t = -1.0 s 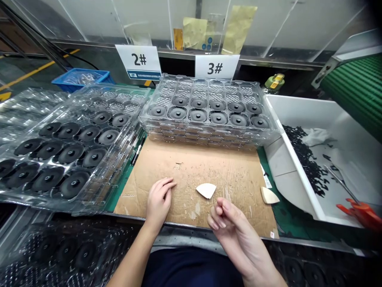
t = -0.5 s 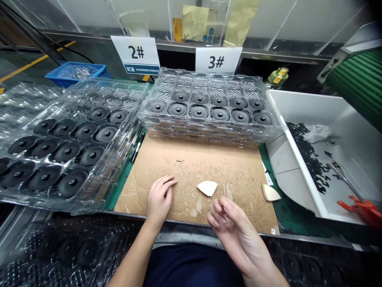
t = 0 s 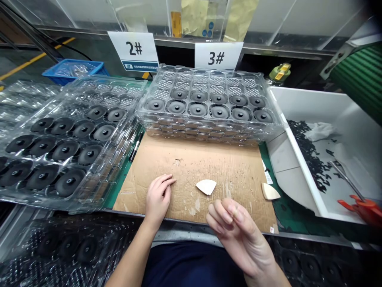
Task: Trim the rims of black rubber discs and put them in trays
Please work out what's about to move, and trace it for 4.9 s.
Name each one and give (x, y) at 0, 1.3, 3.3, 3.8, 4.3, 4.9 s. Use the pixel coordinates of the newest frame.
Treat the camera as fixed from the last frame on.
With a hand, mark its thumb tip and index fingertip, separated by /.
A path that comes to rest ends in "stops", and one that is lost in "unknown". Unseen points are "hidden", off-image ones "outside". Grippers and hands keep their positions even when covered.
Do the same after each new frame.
black rubber disc: hidden outside hidden hidden outside (193, 223)
right hand: (234, 211)/(237, 223) (281, 224)/(281, 225) unknown

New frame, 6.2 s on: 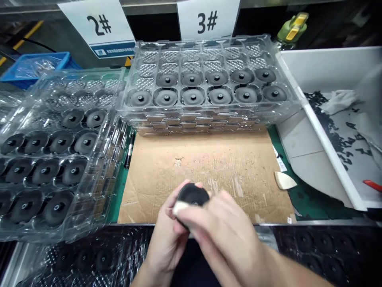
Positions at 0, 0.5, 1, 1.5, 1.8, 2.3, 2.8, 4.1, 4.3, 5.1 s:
white wedge-shaped sponge: (182, 210) (227, 217) (186, 220) (234, 191) (191, 224) (226, 193) (185, 257) (193, 228) (235, 252) outside
black rubber disc: (193, 203) (204, 217) (201, 216) (198, 215) (193, 215) (199, 212) (191, 232) (194, 239) (193, 243) (188, 249)
left hand: (189, 216)/(188, 186) (194, 234)/(199, 193) unknown
right hand: (202, 223)/(182, 206) (233, 232)/(212, 219) (218, 223)/(195, 221) (233, 206)/(221, 192) (217, 216)/(193, 211) (226, 204)/(217, 185) (205, 266)/(181, 253) (218, 257)/(194, 233) (243, 248)/(228, 230) outside/(196, 272)

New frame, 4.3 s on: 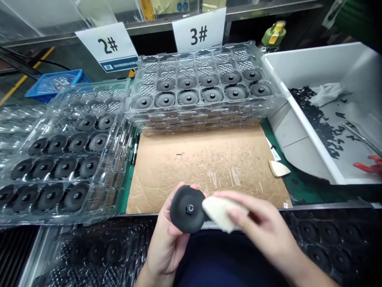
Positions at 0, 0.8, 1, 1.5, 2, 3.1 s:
white wedge-shaped sponge: (222, 213) (199, 233) (201, 201) (221, 182) (164, 242) (213, 186)
black rubber disc: (189, 209) (186, 217) (196, 221) (194, 225) (190, 206) (200, 229)
left hand: (183, 224)/(182, 187) (182, 221)/(187, 191) (187, 220)/(193, 193) (177, 236)/(196, 197) (182, 223)/(191, 193) (212, 247)/(168, 207)
right hand: (231, 214)/(217, 199) (212, 235)/(189, 223) (220, 205)/(197, 199) (225, 191)/(217, 178) (193, 233)/(169, 231) (223, 223)/(216, 211)

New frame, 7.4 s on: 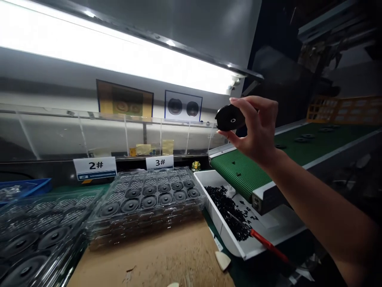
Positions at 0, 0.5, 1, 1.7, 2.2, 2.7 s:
white wedge-shaped sponge: (173, 285) (173, 285) (173, 285) (134, 275) (153, 261) (147, 256)
black rubber disc: (230, 119) outside outside outside outside outside
right hand: (221, 128)/(232, 101) outside/(141, 282) outside (147, 283)/(138, 269) (155, 276)/(144, 274) (156, 260)/(146, 262)

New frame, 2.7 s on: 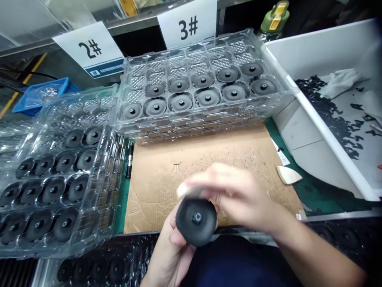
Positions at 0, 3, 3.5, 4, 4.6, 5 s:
white wedge-shaped sponge: (191, 190) (179, 285) (217, 187) (169, 211) (179, 192) (202, 197)
black rubber disc: (196, 218) hidden (185, 214) (181, 210) (177, 206) (175, 215)
right hand: (209, 196)/(191, 192) outside/(184, 272) (224, 190)/(212, 182) (187, 225)/(169, 209) (200, 197)/(180, 194) (214, 200)/(205, 189)

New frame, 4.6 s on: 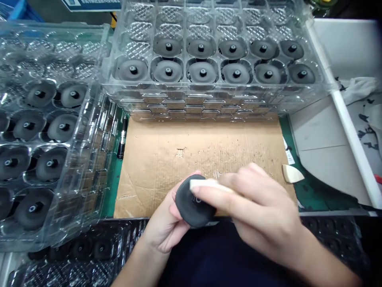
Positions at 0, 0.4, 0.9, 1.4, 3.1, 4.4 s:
white wedge-shaped sponge: (206, 186) (212, 188) (225, 220) (224, 250) outside (241, 213)
black rubber disc: (196, 201) (191, 209) (204, 225) (217, 247) (219, 272) outside
left hand: (191, 205)/(199, 177) (187, 216)/(194, 184) (193, 231)/(208, 196) (201, 269)/(213, 208) outside/(223, 222) outside/(176, 210)
right hand: (228, 193)/(204, 187) (223, 192)/(214, 179) (240, 224)/(203, 214) (249, 242)/(218, 242) outside outside

